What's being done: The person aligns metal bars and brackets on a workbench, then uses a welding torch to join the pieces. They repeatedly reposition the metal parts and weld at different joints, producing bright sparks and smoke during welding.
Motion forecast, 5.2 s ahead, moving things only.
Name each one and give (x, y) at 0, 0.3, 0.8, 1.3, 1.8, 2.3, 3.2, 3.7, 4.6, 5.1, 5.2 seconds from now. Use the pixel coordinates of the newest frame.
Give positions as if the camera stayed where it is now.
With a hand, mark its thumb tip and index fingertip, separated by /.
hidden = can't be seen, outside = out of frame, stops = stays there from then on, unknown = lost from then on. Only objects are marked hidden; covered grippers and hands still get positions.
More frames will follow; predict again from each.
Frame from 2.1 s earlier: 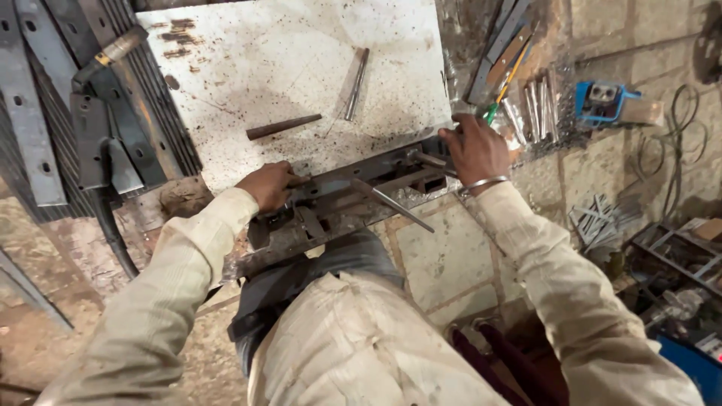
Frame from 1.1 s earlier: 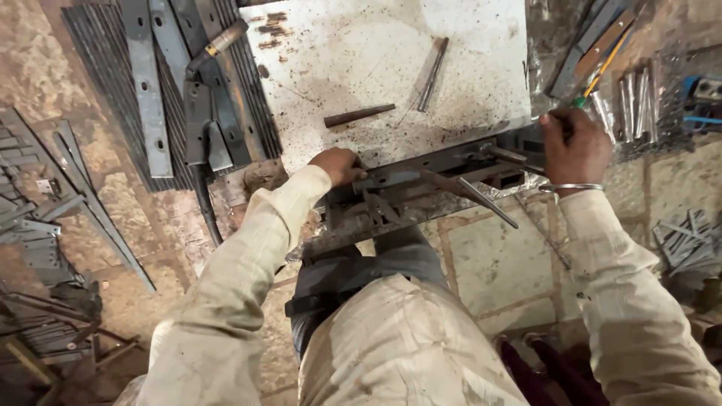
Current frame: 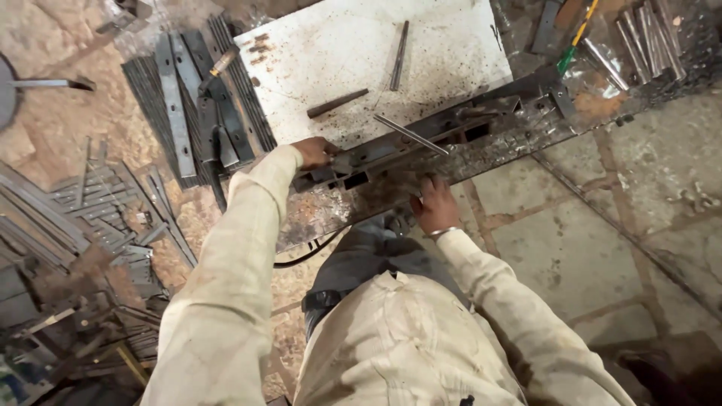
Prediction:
dark tapered metal rod: (336, 104) (336, 104) (340, 98) (298, 113) (350, 165) (360, 171) (354, 163) (357, 168) (337, 161) stops
small dark metal plate: hidden hidden hidden (343, 168) (377, 201) (365, 182) (352, 170) (377, 172) hidden hidden hidden
left hand: (329, 159)/(339, 151) (323, 136)/(324, 127) (324, 109)/(324, 102) (298, 126)/(311, 122) (344, 175)/(358, 162) (343, 180)/(348, 171) (340, 178)/(356, 163) (340, 180)/(361, 161) (235, 222)/(239, 199) (242, 201)/(241, 193) (245, 191)/(244, 188)
right hand: (414, 197)/(425, 177) (408, 215)/(417, 196) (368, 256)/(375, 242) (317, 173)/(329, 158) (349, 208)/(364, 200) (332, 194)/(344, 178) (324, 179)/(334, 165) (263, 240)/(272, 236) outside outside outside

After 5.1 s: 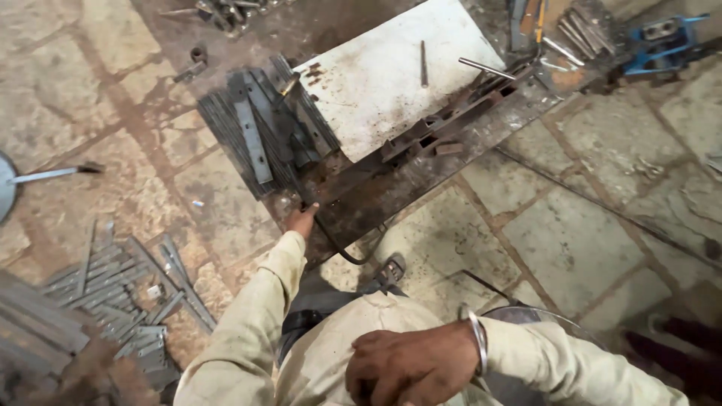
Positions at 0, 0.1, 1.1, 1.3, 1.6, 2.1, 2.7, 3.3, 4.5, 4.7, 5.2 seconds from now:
welding torch: (278, 135) (281, 132) (395, 218) (415, 253) (394, 256) (362, 206) (376, 169) (376, 171) (354, 232) (334, 256) (317, 230)
dark tapered metal rod: (403, 140) (403, 140) (403, 140) (403, 140) (403, 140) (423, 130) (423, 141) (422, 142) (422, 135) (417, 132) (412, 128)
left hand: (316, 203)/(309, 202) (316, 196)/(308, 200) (350, 261)/(357, 255) (352, 235)/(362, 225) (383, 128)/(384, 122) (416, 137)/(405, 128) (412, 143)/(413, 129) (411, 147)/(410, 132) (413, 145)/(409, 133) (405, 134)/(404, 129) (306, 213)/(304, 228)
right hand: outside outside (360, 221)/(402, 211) (396, 256)/(407, 254) (390, 267)/(394, 266) (361, 235)/(364, 238) (378, 191)/(371, 201) (375, 188)/(369, 201) (357, 258)/(358, 256) (346, 281)/(351, 273) (324, 259)/(333, 264)

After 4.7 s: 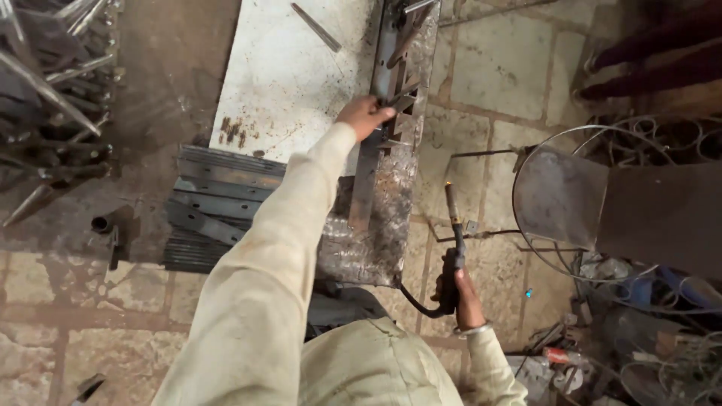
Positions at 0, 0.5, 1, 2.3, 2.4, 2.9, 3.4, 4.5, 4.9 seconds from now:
welding torch: (453, 271) (446, 263) (279, 198) (318, 130) (319, 130) (319, 130) (315, 133) (325, 143) (333, 148)
left hand: (391, 113)/(377, 108) (413, 267)/(407, 274) (271, 171)/(275, 204) (316, 113)/(318, 143) (317, 114)/(318, 144) (317, 114)/(321, 143) (312, 117)/(311, 148) (327, 129)/(326, 157) (334, 134)/(331, 163)
right hand: (459, 272)/(447, 259) (450, 280)/(450, 273) (271, 232)/(297, 196) (303, 134)/(320, 143) (303, 133)/(319, 143) (305, 136)/(321, 144) (300, 139)/(317, 146) (316, 146)/(328, 150) (327, 155)/(333, 157)

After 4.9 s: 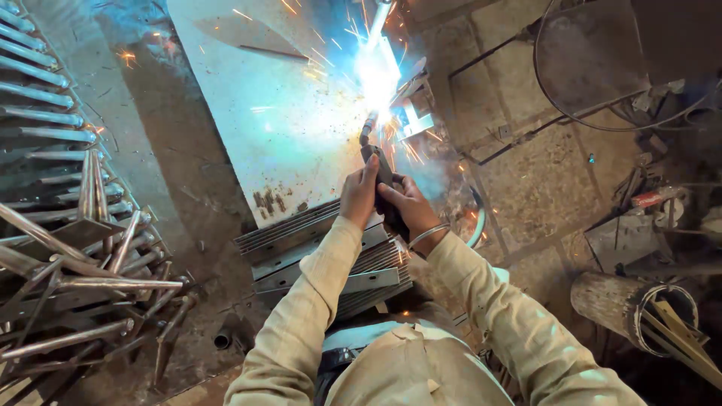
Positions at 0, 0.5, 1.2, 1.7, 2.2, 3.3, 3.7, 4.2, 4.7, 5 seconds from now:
welding torch: (380, 171) (394, 176) (404, 177) (408, 178) (414, 180) (416, 177) (419, 178) (419, 180) (474, 217) (497, 191)
left hand: (374, 158)/(382, 183) (387, 162)/(393, 183) (401, 165)/(404, 185) (405, 165)/(411, 179) (410, 166)/(413, 182) (414, 166)/(418, 182) (417, 168)/(419, 181) (417, 167)/(418, 181) (482, 225)/(472, 223) (500, 205)/(481, 212)
right hand: (384, 185)/(384, 178) (400, 188)/(398, 183) (415, 193)/(409, 180) (420, 191)/(411, 181) (428, 191)/(419, 182) (431, 190)/(420, 180) (434, 190)/(421, 179) (435, 191)/(423, 180) (485, 243)/(475, 213) (508, 206)/(495, 196)

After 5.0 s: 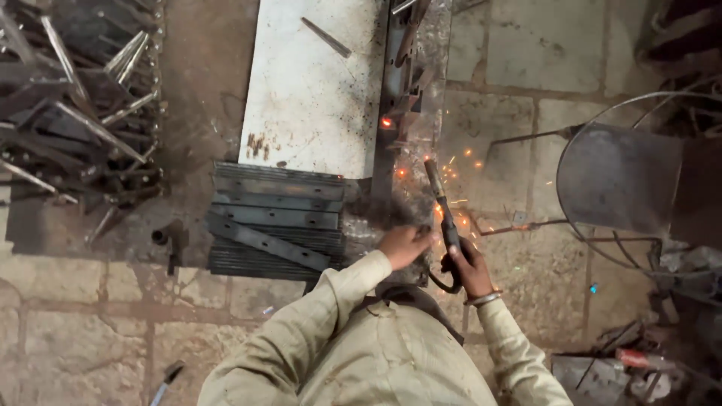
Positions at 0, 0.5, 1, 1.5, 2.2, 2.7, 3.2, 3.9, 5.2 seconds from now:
welding torch: (450, 233) (443, 197) (437, 177) (435, 174) (433, 177) (433, 176) (432, 175) (430, 178) (531, 237)
left hand: (438, 239)/(425, 242) (426, 200)/(411, 188) (437, 193)/(425, 172) (436, 193)/(422, 167) (436, 194)/(422, 167) (435, 193)/(421, 169) (436, 195)/(421, 171) (434, 197)/(419, 175) (469, 277)/(454, 252)
right hand: (450, 249)/(448, 238) (446, 201)/(442, 207) (446, 179)/(437, 188) (442, 178)/(434, 187) (441, 179)/(433, 193) (441, 178)/(434, 188) (439, 179)/(432, 190) (434, 181)/(429, 191) (539, 240)/(514, 245)

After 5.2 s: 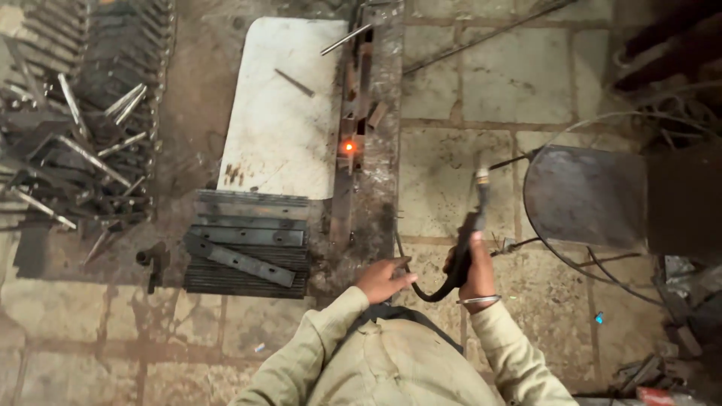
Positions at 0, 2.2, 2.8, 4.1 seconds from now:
welding torch: (468, 235) hidden (314, 23) (248, 12)
left hand: (415, 276)/(406, 257) (364, 42)/(371, 57) (351, 7)/(372, 13) (373, 18)/(375, 38)
right hand: (474, 236)/(456, 244) outside (327, 35)/(314, 38) (261, 26)/(264, 28)

